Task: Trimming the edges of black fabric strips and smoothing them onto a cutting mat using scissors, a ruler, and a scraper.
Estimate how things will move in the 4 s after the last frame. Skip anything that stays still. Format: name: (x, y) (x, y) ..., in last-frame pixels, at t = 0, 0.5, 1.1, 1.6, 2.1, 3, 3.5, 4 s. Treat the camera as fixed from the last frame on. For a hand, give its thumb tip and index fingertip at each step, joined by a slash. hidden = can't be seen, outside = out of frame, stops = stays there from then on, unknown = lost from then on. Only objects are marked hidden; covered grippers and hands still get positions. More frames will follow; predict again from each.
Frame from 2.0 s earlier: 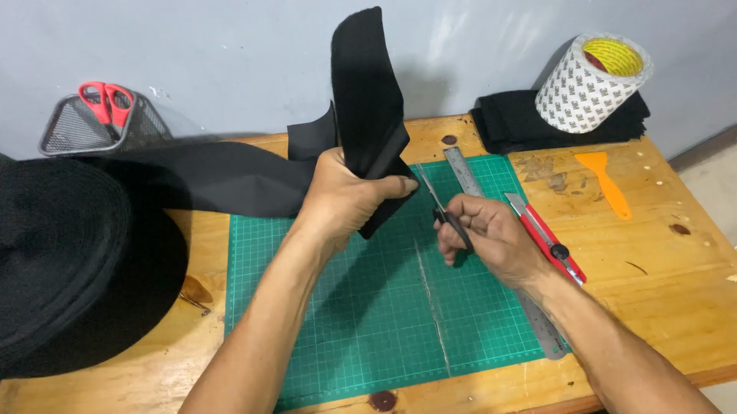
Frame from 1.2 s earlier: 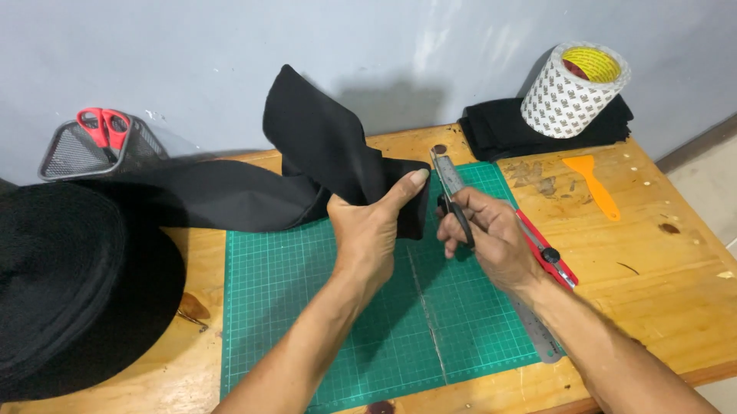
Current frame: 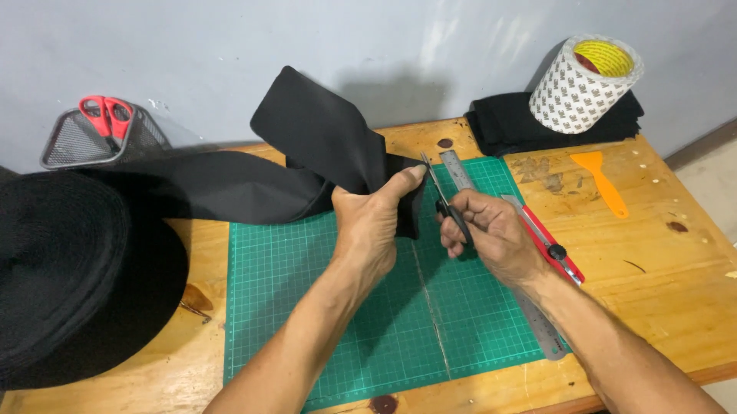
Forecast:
rectangular black fabric piece: (334, 140) (302, 150) (351, 176) (409, 171) (422, 165) (429, 163) (428, 159) (423, 165)
black-handled scissors: (446, 202) (449, 202) (427, 252) stops
left hand: (426, 174)/(394, 165) (379, 151)/(341, 150) (429, 178)/(388, 167) (369, 138)/(337, 141) (351, 145)/(345, 152) (338, 144)/(328, 135) (331, 143)/(323, 132) (325, 150)/(317, 140)
right hand: (440, 221)/(444, 224) (448, 231)/(454, 209) (465, 194)/(450, 204) (498, 165)/(497, 174) (526, 152)/(527, 153) (531, 149)/(529, 154) (530, 148)/(529, 153) (524, 151)/(522, 153)

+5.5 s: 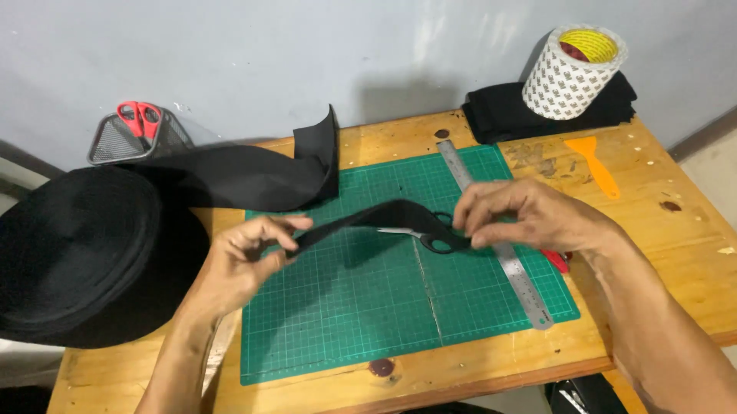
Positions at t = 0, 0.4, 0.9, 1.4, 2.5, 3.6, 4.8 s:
rectangular black fabric piece: (386, 216) (384, 308) (397, 295) (389, 290) (388, 284) (387, 283) (387, 274)
black-handled scissors: (424, 235) (424, 235) (424, 235) (424, 235) (424, 235) (424, 235) (483, 194)
orange plastic scraper: (594, 164) (594, 164) (585, 153) (576, 173) (429, 131) hidden (473, 150)
left hand: (291, 257)/(295, 249) (322, 295)/(324, 268) (385, 308)/(372, 267) (383, 297)/(367, 263) (377, 286)/(372, 255) (379, 283)/(370, 257) (378, 279)/(365, 257)
right hand: (471, 234)/(467, 241) (532, 197)/(531, 204) (598, 182)/(600, 172) (576, 181)/(587, 176) (450, 157)/(447, 135) (407, 131)/(406, 144) (475, 192)/(483, 195)

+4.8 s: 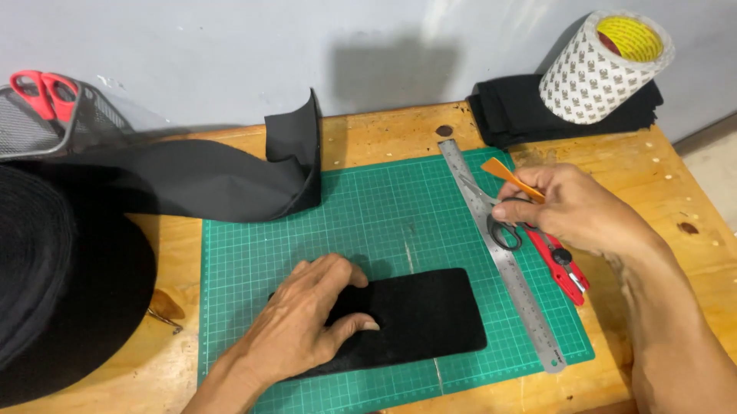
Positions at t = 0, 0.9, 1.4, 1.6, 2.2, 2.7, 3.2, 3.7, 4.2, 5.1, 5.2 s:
rectangular black fabric piece: (386, 320) (366, 317) (370, 309) (368, 308) (370, 307) (364, 306) (370, 307) (355, 334) (367, 312) (387, 301) (388, 304)
black-handled scissors: (497, 213) (479, 217) stops
orange plastic scraper: (512, 179) (368, 277) (456, 272) (432, 276) (481, 291) (414, 326) (454, 339) (534, 258) (484, 281) (422, 257) (415, 254)
left hand: (374, 322)/(358, 292) (363, 338)/(345, 280) (359, 335)/(349, 277) (359, 334)/(351, 277) (359, 351)/(353, 276) (357, 349)/(350, 277) (362, 352)/(350, 282) (348, 296)/(348, 265) (390, 339)/(359, 276) (353, 254)/(281, 201) (324, 247)/(267, 186)
right hand: (491, 213)/(499, 216) (385, 281)/(375, 283) (498, 271)/(468, 285) (485, 283)/(457, 292) (511, 289)/(518, 314) (455, 336)/(439, 339) (503, 340)/(451, 344) (517, 287)/(513, 224) (468, 302)/(479, 281) (413, 279)/(434, 277) (413, 283)/(431, 283)

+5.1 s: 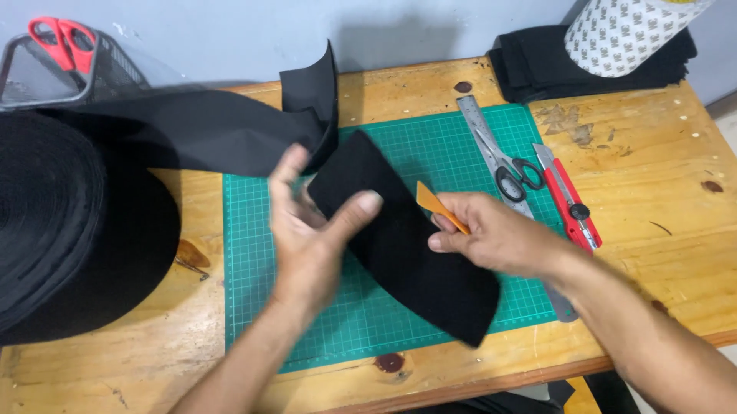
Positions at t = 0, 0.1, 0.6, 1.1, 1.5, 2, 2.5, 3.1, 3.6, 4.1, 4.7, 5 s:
rectangular black fabric piece: (405, 247) (405, 253) (391, 244) (383, 252) (347, 257) (350, 250) (385, 247) (379, 245) stops
orange plastic scraper: (440, 207) (433, 205) (392, 178) (396, 237) (363, 260) (366, 261) (464, 246) (486, 223) (500, 238) (513, 260) (456, 216) (491, 232)
left hand: (374, 198)/(301, 149) (345, 191)/(288, 131) (329, 237)/(313, 230) (322, 247)/(317, 229) (322, 245)/(317, 228) (333, 243)/(314, 230) (324, 240)/(323, 232) (338, 261)/(311, 232) (339, 259)/(313, 232) (349, 258)/(309, 231) (347, 257)/(309, 231) (336, 258)/(311, 231)
right hand: (430, 228)/(452, 226) (430, 234)/(448, 232) (393, 198)/(393, 172) (420, 229)/(421, 232) (377, 235)/(383, 254) (394, 258)/(393, 275) (494, 241)/(530, 255) (503, 216)/(510, 228) (516, 231)/(522, 247) (556, 251)/(558, 274) (473, 228)/(460, 221) (509, 220)/(510, 230)

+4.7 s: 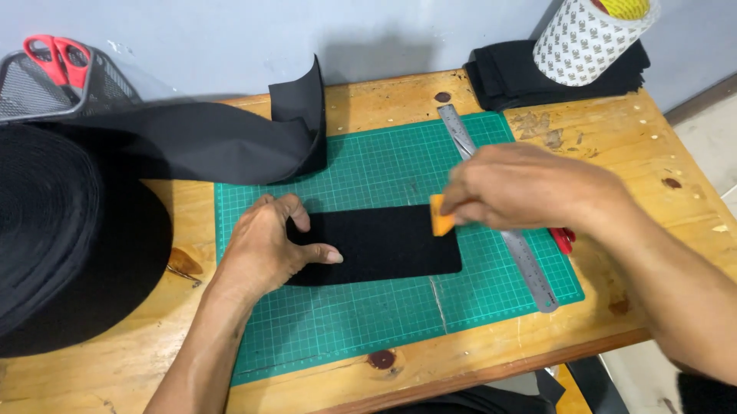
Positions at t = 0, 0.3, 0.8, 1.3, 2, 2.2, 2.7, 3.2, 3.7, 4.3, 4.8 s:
rectangular black fabric piece: (368, 244) (368, 246) (368, 244) (373, 242) (378, 240) (388, 226) (418, 185) (436, 111) (514, 55) (451, 63) (449, 58)
orange plastic scraper: (442, 215) (475, 229) (492, 205) hidden hidden hidden (523, 230) stops
white patterned tape roll: (594, 36) (594, 36) (594, 36) (594, 36) (594, 36) (594, 36) (594, 36) (601, 23) outside (589, 14) (629, 90)
left hand: (340, 258)/(302, 234) (330, 258)/(304, 234) (332, 262)/(308, 225) (378, 276)/(362, 212) (378, 273)/(374, 217) (338, 232)/(332, 207) (338, 190)/(336, 180) (366, 140)/(368, 125) (439, 69)/(438, 63) (379, 57)/(375, 68) (372, 66)/(372, 72)
right hand: (458, 224)/(445, 219) (491, 216)/(492, 226) (502, 224)/(494, 214) (452, 219)/(461, 223) (439, 226)/(440, 206) (452, 193)/(448, 177) (500, 143)/(505, 129) (557, 58)/(621, 13) (635, 17)/outside (563, 46)/(626, 18) (607, 130)/(668, 100)

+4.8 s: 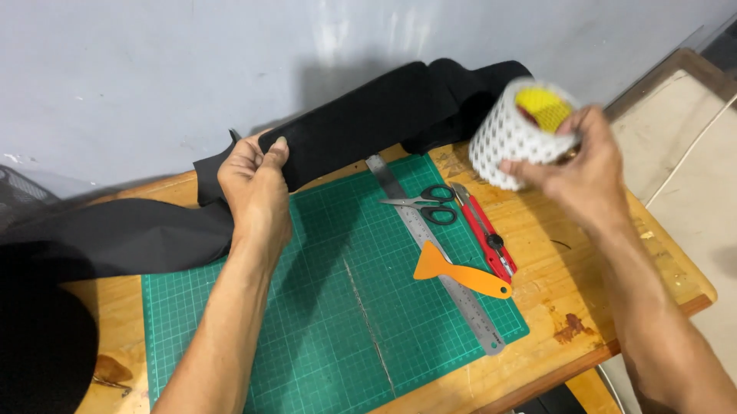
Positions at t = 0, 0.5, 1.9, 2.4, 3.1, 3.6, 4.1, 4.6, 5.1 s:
rectangular black fabric piece: (355, 122) (346, 100) (473, 99) (467, 96) stops
white patterned tape roll: (522, 135) (512, 164) stops
long black fabric strip: (138, 237) (138, 237) (138, 237) (138, 237) (138, 235) (162, 231) (163, 250) stops
left hand: (280, 140)/(279, 148) (262, 135)/(263, 138) (415, 100)/(394, 107) (445, 141)/(416, 108) (310, 200)/(276, 160) (251, 249)/(254, 230) (262, 261)/(270, 256) (267, 276)/(277, 267) (261, 248)/(269, 266)
right hand: (516, 168)/(561, 136) (491, 132)/(488, 89) (536, 69)/(543, 58) (530, 83)/(524, 65) (410, 163)/(407, 147) (309, 214)/(306, 226) (293, 237)/(301, 201) (296, 245)/(303, 192) (306, 238)/(312, 210)

